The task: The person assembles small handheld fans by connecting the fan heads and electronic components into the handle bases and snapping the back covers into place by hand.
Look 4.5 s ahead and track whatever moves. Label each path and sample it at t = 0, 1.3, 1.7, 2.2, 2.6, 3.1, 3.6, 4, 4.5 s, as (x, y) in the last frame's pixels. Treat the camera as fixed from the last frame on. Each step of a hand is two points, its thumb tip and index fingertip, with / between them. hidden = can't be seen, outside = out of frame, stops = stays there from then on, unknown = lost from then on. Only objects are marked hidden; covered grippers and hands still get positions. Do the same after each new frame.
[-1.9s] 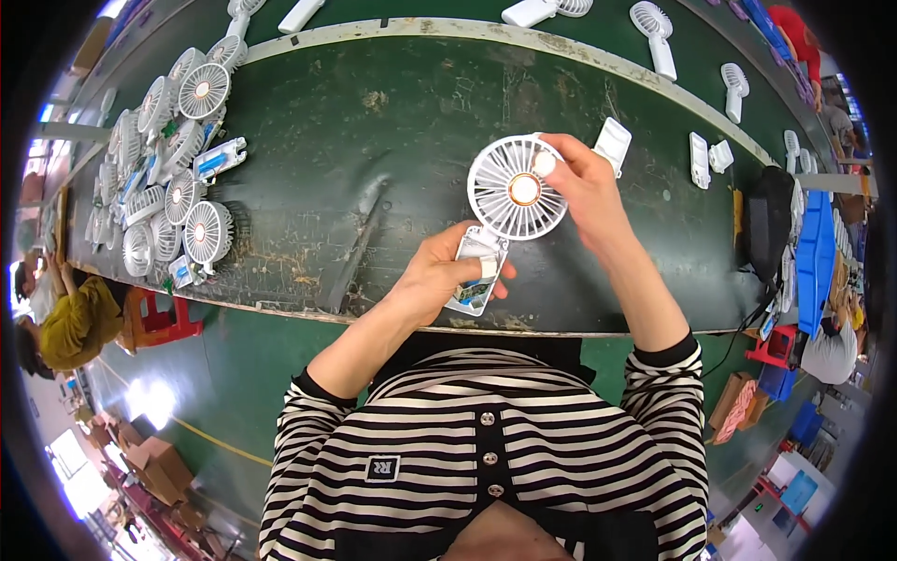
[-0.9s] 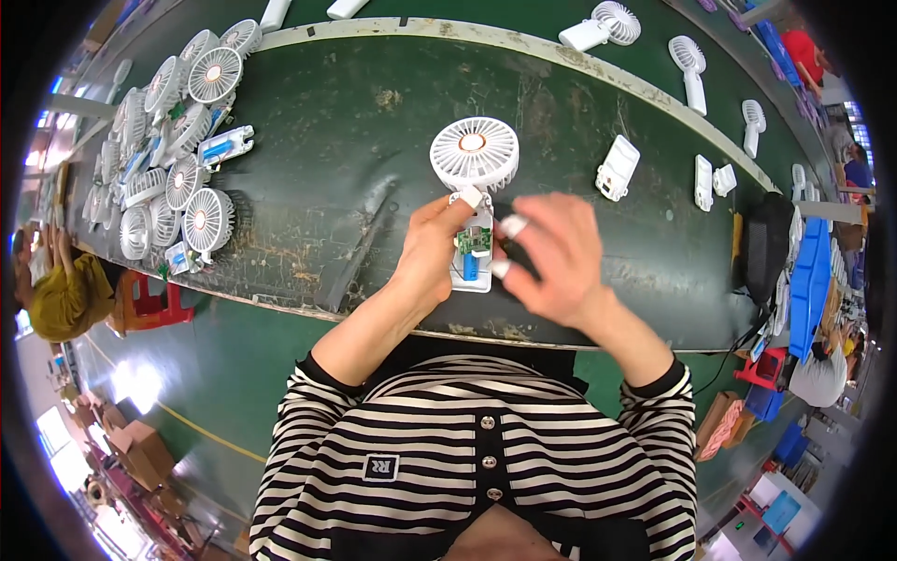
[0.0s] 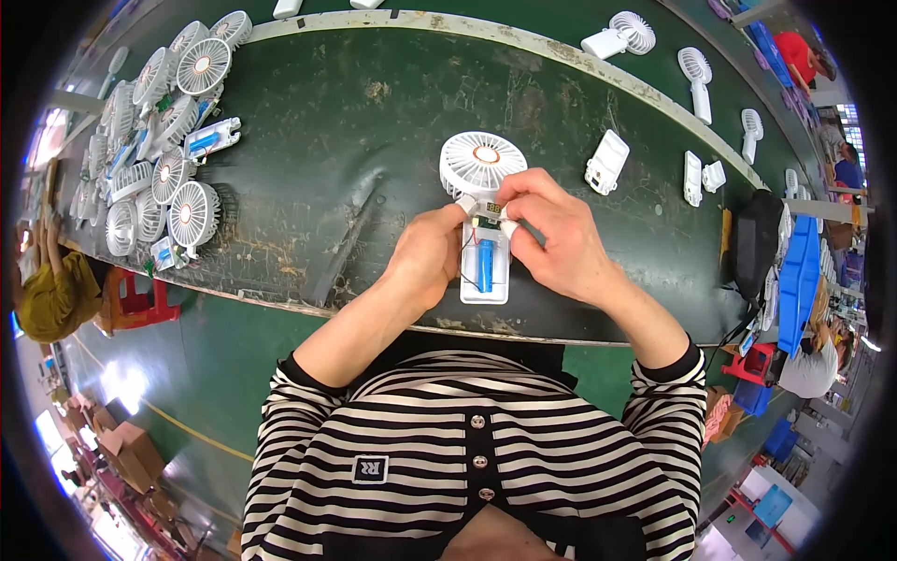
white round fan head: (482, 163) (484, 176) (485, 181) (483, 185) (451, 153) (424, 136) (439, 148) (397, 127) (435, 137)
white fan handle base with blue battery: (485, 258) (486, 273) (484, 276) (489, 277) (480, 248) (470, 215) (484, 218) (464, 203) (488, 224)
left hand: (460, 203)/(486, 208) (467, 215)/(491, 227) (483, 245)/(490, 245) (485, 238)/(494, 240) (475, 214)/(480, 208) (463, 193)/(468, 177) (470, 199)/(471, 180) (445, 187)/(451, 168) (475, 200)/(475, 181)
right hand: (519, 225)/(517, 220) (516, 248)/(506, 235) (508, 261)/(502, 247) (511, 253)/(508, 245) (500, 246)/(502, 227) (480, 249)/(479, 237) (499, 242)/(505, 238) (486, 229)/(496, 221) (493, 236)/(528, 180)

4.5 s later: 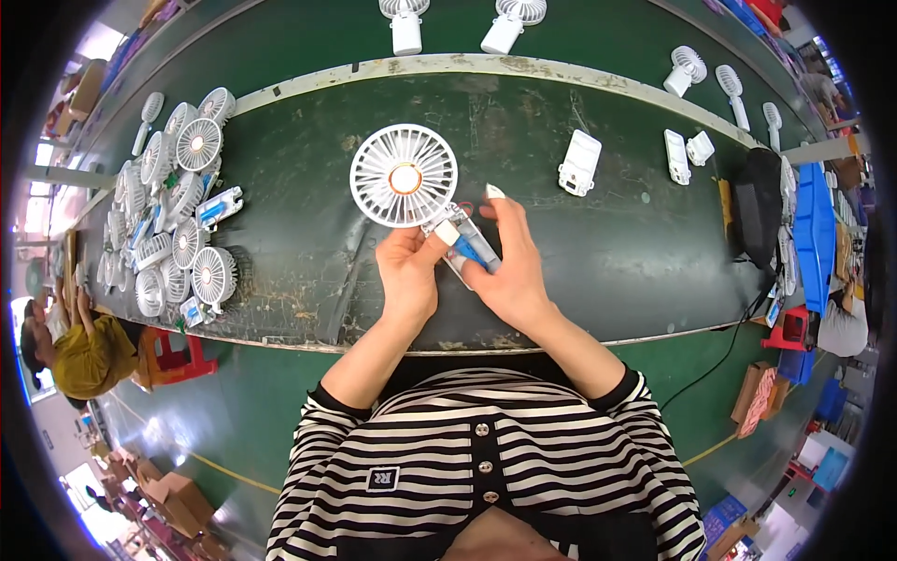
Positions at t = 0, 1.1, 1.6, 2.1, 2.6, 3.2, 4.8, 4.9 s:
white round fan head: (404, 175) (473, 176) (491, 179) (459, 189) (409, 207) (399, 224) (389, 225) (390, 225)
white fan handle base with blue battery: (467, 245) (487, 257) (505, 275) (478, 277) (437, 288) (438, 301) (433, 293) (434, 293)
white handle cover: (579, 163) (579, 163) (579, 163) (579, 163) (491, 163) (502, 216) (453, 289) (453, 289)
white handle cover: (677, 157) (677, 157) (680, 162) (578, 183) (564, 197) stops
white handle cover: (699, 147) (699, 147) (669, 148) (625, 151) (599, 167) stops
left hand: (450, 226)/(448, 208) (472, 241)/(471, 226) (464, 247)/(470, 238) (451, 247)/(462, 242) (439, 254)/(453, 253) (444, 266)/(456, 263) (438, 249)/(467, 255) (440, 251)/(468, 256)
right hand: (475, 256)/(497, 197) (492, 236)/(510, 219) (672, 135)/(696, 126) (577, 174)/(603, 150) (530, 171)/(507, 160) (517, 238)/(513, 221) (484, 314)/(485, 272) (483, 314)/(484, 272)

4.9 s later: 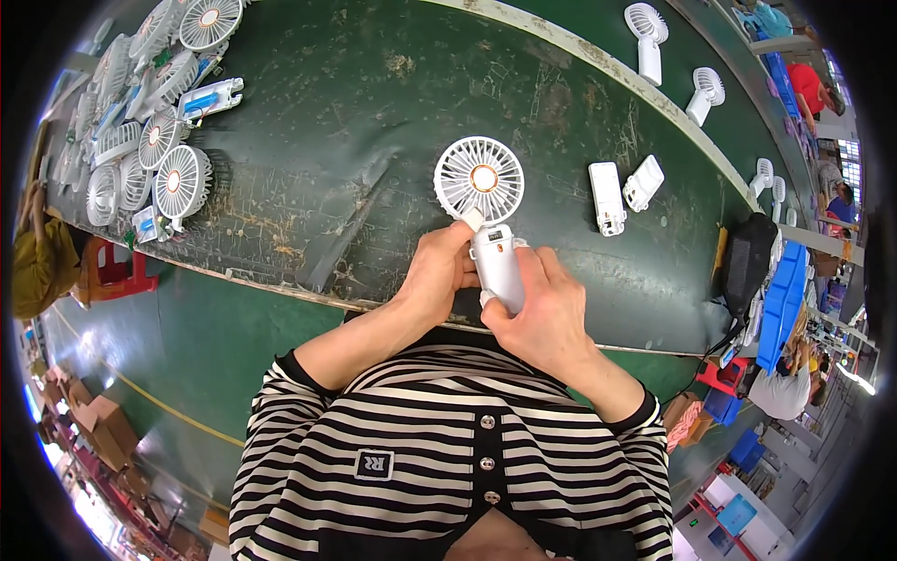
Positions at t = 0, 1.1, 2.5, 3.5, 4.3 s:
white round fan head: (479, 180) (500, 171) outside outside outside
white fan handle base with blue battery: (493, 271) (509, 274) (627, 20) (651, 48) (651, 48)
white handle cover: (499, 266) (507, 273) (626, 21) (651, 48) (651, 48)
white round fan head: (210, 21) (210, 21) (210, 21) (427, 138) (460, 170)
white round fan head: hidden hidden hidden (363, 42) (470, 90)
left hand: (474, 216)/(496, 229) (491, 236)/(504, 232) (296, 49)/outside (421, 172)/(446, 103) (352, 206)/(364, 156)
right hand: (504, 296)/(518, 253) (490, 277)/(484, 264) (623, 41)/(634, 31) (436, 172)/(454, 117) (477, 94)/(505, 58)

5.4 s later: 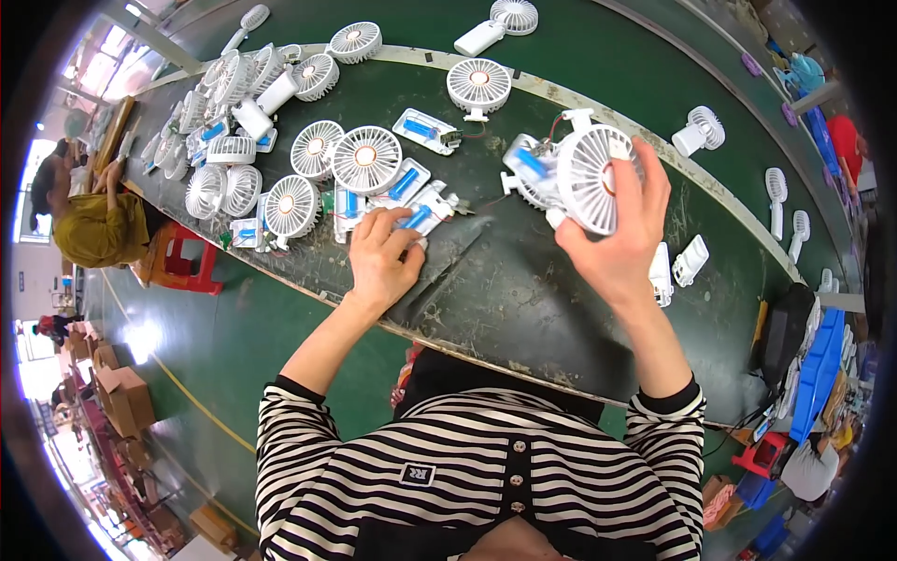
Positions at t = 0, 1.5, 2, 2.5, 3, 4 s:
white round fan head: (600, 178) (656, 316) (624, 308) (600, 271) (597, 258) (582, 237)
white fan handle base with blue battery: (530, 165) (572, 309) (541, 316) (550, 330) (559, 324) (557, 317)
white fan handle base with blue battery: (423, 215) (385, 187) stops
left hand: (411, 242)/(413, 235) (560, 318)/(571, 298) (534, 262)/(561, 292) (565, 326)/(570, 307) (575, 320)/(582, 305) (576, 267)/(578, 283)
right hand: (571, 220)/(604, 161) (672, 327)/(698, 294) (653, 307)/(657, 261) (631, 238)/(614, 234) (629, 232)/(614, 229) (581, 320)/(593, 314)

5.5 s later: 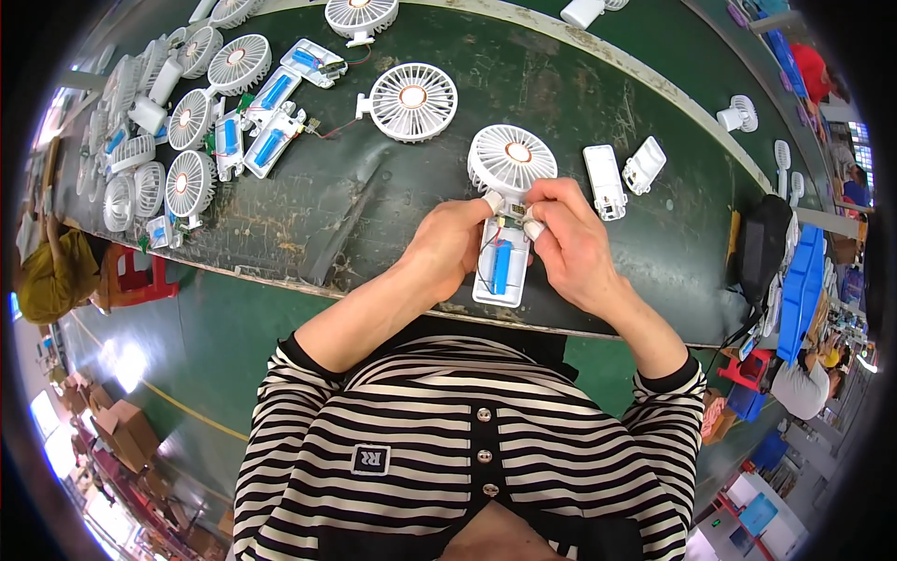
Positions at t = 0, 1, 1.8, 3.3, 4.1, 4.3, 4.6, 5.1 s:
white handle cover: (605, 182) (605, 182) (605, 182) (605, 182) (605, 182) (605, 182) (597, 162) (583, 195)
white round fan head: (512, 161) (508, 169) (508, 167) (468, 129) (498, 143) (492, 155) (495, 167) (487, 166)
white fan handle base with blue battery: (503, 261) (497, 265) (503, 263) (510, 222) (505, 232) (498, 249) (499, 262) (502, 260)
left hand: (493, 198)/(518, 207) (504, 232)/(509, 235) (504, 224)/(512, 222) (498, 200)/(507, 178) (508, 213)/(510, 192) (498, 225)/(502, 208) (495, 229)/(503, 225) (496, 226)/(504, 223)
right hand: (541, 225)/(535, 216) (523, 253)/(518, 229) (529, 239)/(525, 229) (514, 234)/(546, 197) (533, 215)/(550, 216) (518, 229)/(529, 215) (581, 172)/(602, 144) (586, 216)/(612, 182)

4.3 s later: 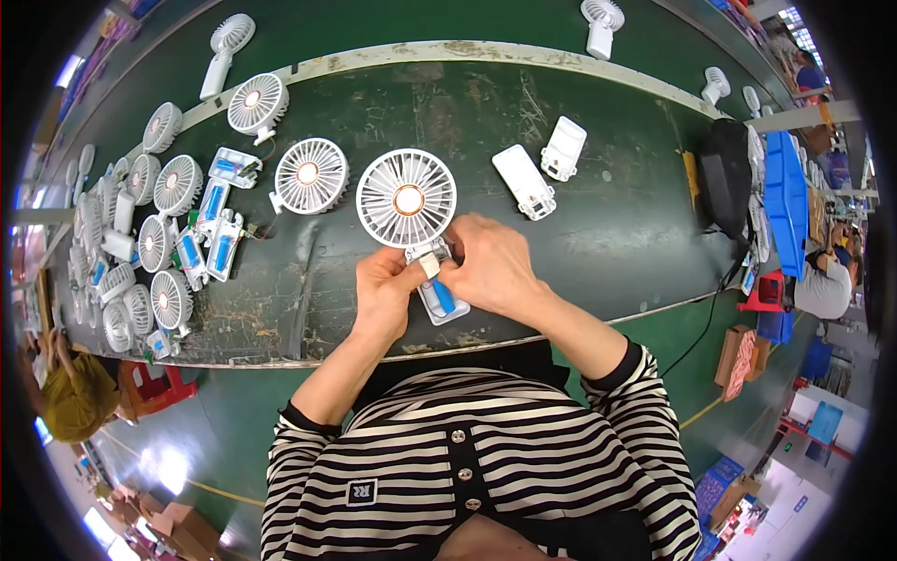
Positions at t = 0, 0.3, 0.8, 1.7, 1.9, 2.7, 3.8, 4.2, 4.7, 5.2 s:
white handle cover: (524, 181) (511, 168) (504, 206) (451, 285) (447, 284) (445, 287) (459, 289) (457, 292) (455, 284) (523, 26)
white round fan head: (406, 199) (417, 207) (409, 209) (411, 209) (411, 208) (406, 208) (406, 208) (406, 210) (400, 203) outside
white fan handle base with blue battery: (439, 283) (448, 293) (450, 291) (443, 289) (442, 289) (443, 290) (457, 292) (455, 295) (454, 287) (523, 26)
left hand: (431, 262)/(431, 245) (434, 265)/(444, 258) (433, 263)/(443, 255) (406, 240)/(439, 244) (405, 240)/(440, 244) (431, 250)/(445, 252) (433, 259)/(448, 247) (448, 276)/(453, 253) (446, 266)/(451, 243) (361, 252)/(352, 218)
right hand: (453, 259)/(459, 242) (501, 181)/(513, 147) (514, 224)/(528, 181) (459, 315)/(462, 265) (452, 314)/(456, 266) (448, 312)/(455, 262) (441, 301)/(437, 287) (451, 307)/(440, 286) (444, 297)/(439, 280) (525, 42)/(535, 37)

